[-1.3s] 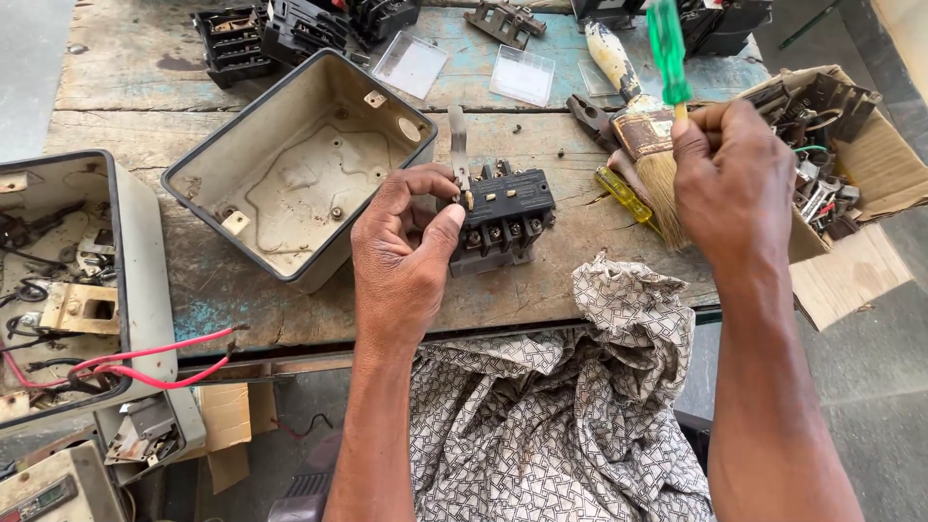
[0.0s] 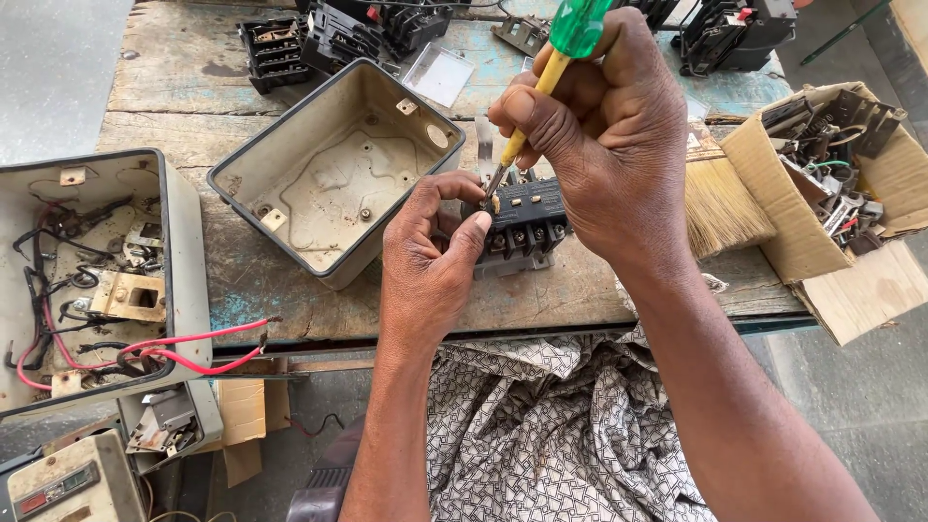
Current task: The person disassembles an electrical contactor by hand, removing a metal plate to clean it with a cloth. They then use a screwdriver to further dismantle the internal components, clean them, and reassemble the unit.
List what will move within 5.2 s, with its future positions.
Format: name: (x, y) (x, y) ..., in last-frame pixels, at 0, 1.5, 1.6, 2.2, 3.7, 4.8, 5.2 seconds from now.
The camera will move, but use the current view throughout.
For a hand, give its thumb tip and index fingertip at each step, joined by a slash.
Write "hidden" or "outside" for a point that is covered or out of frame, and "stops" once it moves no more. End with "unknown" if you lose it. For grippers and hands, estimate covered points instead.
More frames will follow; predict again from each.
green-handled screwdriver with yellow shaft: (557, 64) (575, 81) (552, 64) (554, 53) (566, 47) (575, 59) (575, 67)
bent metal strip: (484, 148) hidden hidden hidden (489, 171) (488, 162) (487, 163)
right hand: (519, 101)/(550, 73) (492, 154)/(493, 90) (474, 138)/(495, 108) (470, 136)/(492, 94) (481, 133)/(512, 90) (497, 137)/(511, 105) (498, 137)/(508, 107)

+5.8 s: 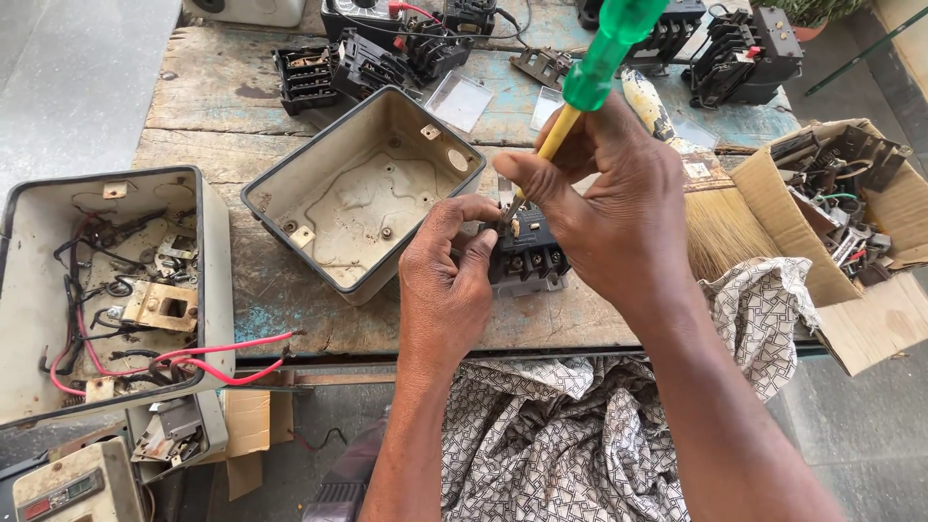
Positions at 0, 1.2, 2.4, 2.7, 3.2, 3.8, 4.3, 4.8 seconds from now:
green-handled screwdriver with yellow shaft: (584, 91) (580, 99) (578, 96) (579, 114) (558, 106) (604, 72) (631, 9) (603, 54)
black electrical contactor: (526, 246) (526, 249) (529, 249) (533, 251) (530, 252) (550, 244) (533, 243) (551, 240)
left hand: (493, 239)/(500, 212) (494, 241)/(496, 206) (507, 231)/(497, 216) (502, 227)/(496, 212) (502, 224)/(501, 208) (512, 225)/(504, 223) (518, 249)/(505, 210) (519, 254)/(508, 222)
right hand: (507, 159)/(539, 137) (498, 171)/(534, 136) (501, 173)/(527, 150) (512, 178)/(515, 149) (499, 183)/(508, 163) (580, 12)/outside outside/(561, 16) outside/(595, 5)

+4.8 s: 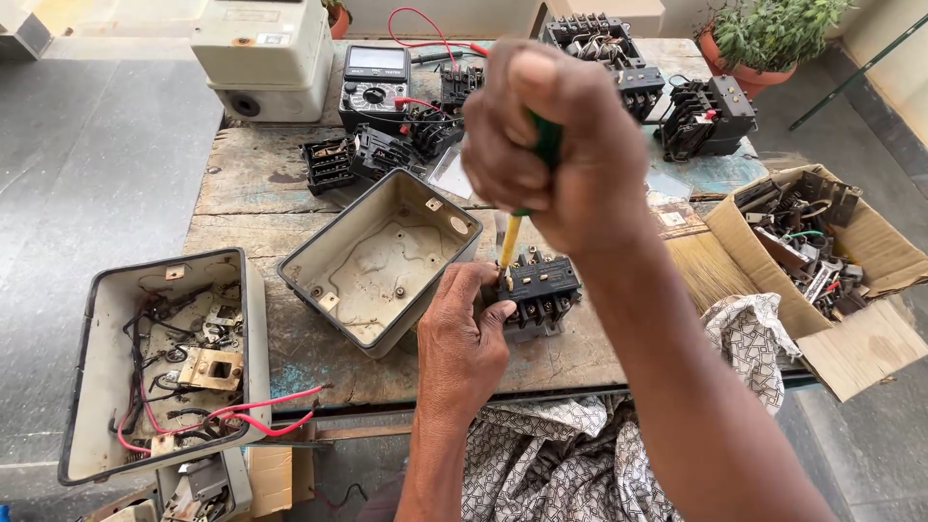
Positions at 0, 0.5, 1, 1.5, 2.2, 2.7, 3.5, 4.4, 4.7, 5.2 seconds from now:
green-handled screwdriver with yellow shaft: (534, 167) (542, 169) (538, 184) (685, 235) (698, 275) (681, 283) (672, 290) (591, 266) (564, 265) (567, 265)
bent metal strip: hidden hidden hidden hidden (508, 238) (521, 298) stops
left hand: (511, 305)/(499, 279) (510, 307)/(492, 235) (506, 303)/(494, 236) (501, 234)/(475, 195) (531, 292)/(522, 228) (519, 298)/(531, 272) (555, 319)/(520, 244) (539, 314)/(508, 273) (543, 315)/(504, 273) (544, 321)/(510, 277)
right hand: (538, 59)/(526, 134) (542, 72)/(546, 137) (547, 49)/(542, 134) (798, 108)/(709, 185) (788, 196)/(717, 246) (760, 209)/(697, 256) (751, 216)/(688, 261) (548, 275)/(540, 266) (530, 278)/(525, 257) (526, 278)/(521, 254)

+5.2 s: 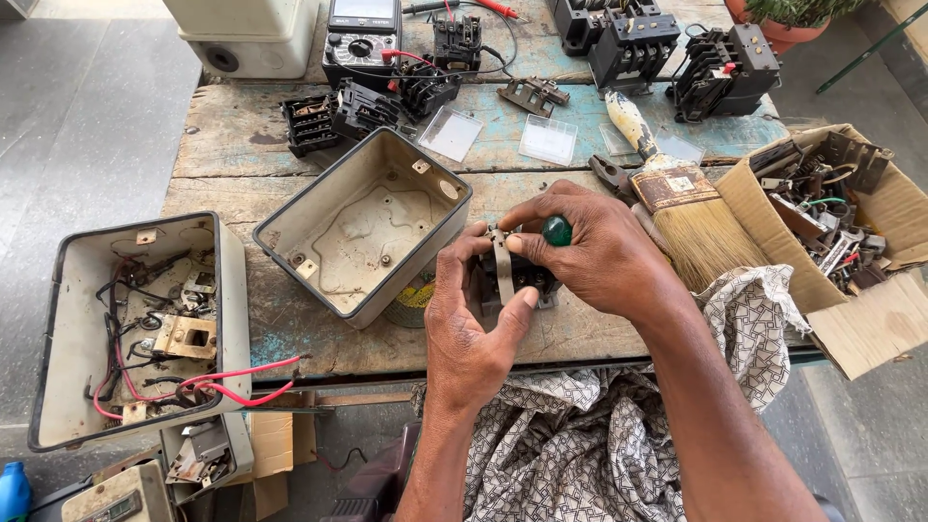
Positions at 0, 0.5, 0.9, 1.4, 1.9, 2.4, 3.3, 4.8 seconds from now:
green-handled screwdriver with yellow shaft: (558, 233) (561, 234) (557, 237) (558, 233) (556, 228) (568, 119) (524, 120) (691, 166)
left hand: (532, 295)/(496, 248) (539, 295)/(505, 257) (527, 292)/(504, 257) (512, 282)/(475, 227) (511, 275)/(469, 219) (488, 232)/(506, 212) (486, 235)/(494, 211) (525, 281)/(492, 214)
right hand: (513, 248)/(509, 222) (513, 252)/(510, 236) (510, 253)/(511, 239) (511, 251)/(511, 236) (511, 243)/(515, 223) outside/(592, 33) outside/(525, 67) (757, 37)/(720, 40)

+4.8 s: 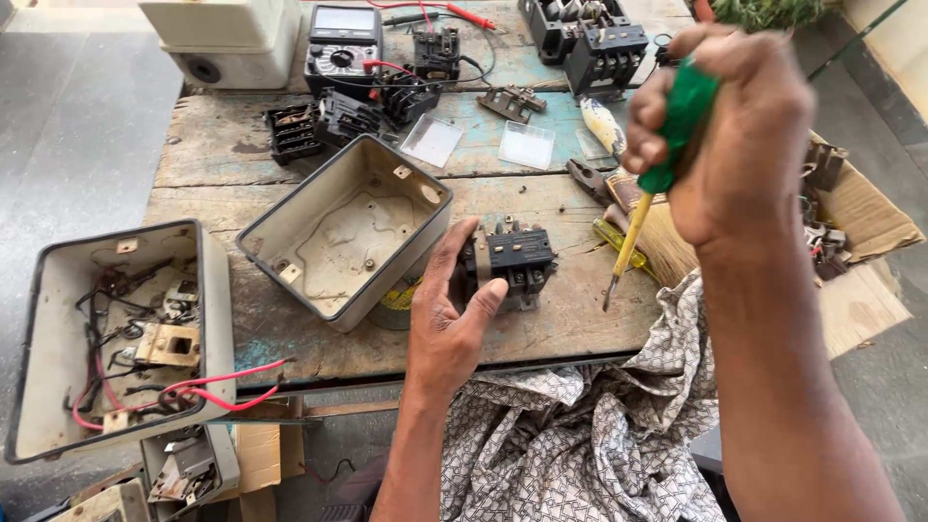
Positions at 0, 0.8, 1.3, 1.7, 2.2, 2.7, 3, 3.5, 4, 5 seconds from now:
green-handled screwdriver with yellow shaft: (660, 171) (585, 234) (585, 248) (594, 251) stops
black electrical contactor: (513, 262) (502, 264) stops
bent metal strip: (481, 258) (470, 261) (459, 259) stops
long thin screw: hidden (553, 251) (553, 251) (550, 251) (589, 248) (631, 259) (633, 260) (620, 264) stops
left hand: (507, 284)/(474, 219) (515, 291)/(474, 217) (495, 290)/(458, 213) (492, 292)/(457, 208) (575, 333)/(580, 299) (602, 312)/(603, 291) (605, 317)/(601, 292) (609, 271)/(607, 272) (598, 266)/(594, 266) (599, 269)/(598, 264)
right hand: (715, 52)/(682, 55) (546, 214)/(553, 184) (561, 232)/(555, 222) (550, 261)/(557, 249) (591, 247)/(593, 239) (637, 261)/(619, 249) (647, 261)/(626, 250) (639, 273)/(625, 256) (635, 274)/(620, 259) (632, 275)/(622, 259)

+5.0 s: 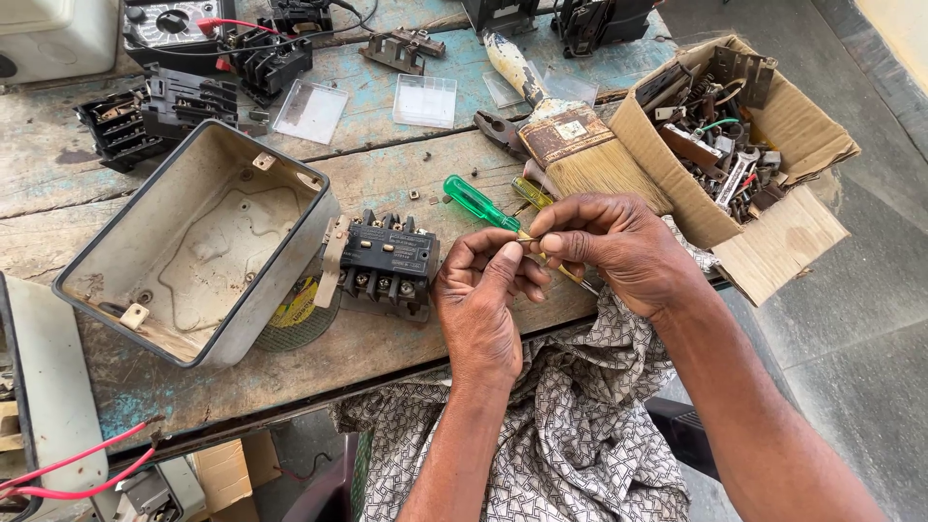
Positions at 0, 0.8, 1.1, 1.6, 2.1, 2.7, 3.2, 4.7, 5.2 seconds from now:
long thin screw: (526, 239) (526, 241) (520, 242) (518, 244) (415, 237) (420, 258) (408, 255) (402, 251) hidden
left hand: (515, 245)/(514, 239) (528, 255)/(524, 241) (526, 250)/(521, 241) (515, 259)/(511, 233) (419, 279)/(383, 243) (419, 288)/(373, 223) (403, 295)/(354, 223) (399, 296)/(343, 222) (399, 297)/(343, 222)
right hand: (552, 245)/(542, 227) (537, 241)/(531, 243) (534, 237)/(524, 243) (530, 243)/(516, 236) (431, 246)/(425, 225) (431, 265)/(411, 232) (416, 266)/(419, 246) (402, 268)/(417, 252) (406, 269)/(441, 255)

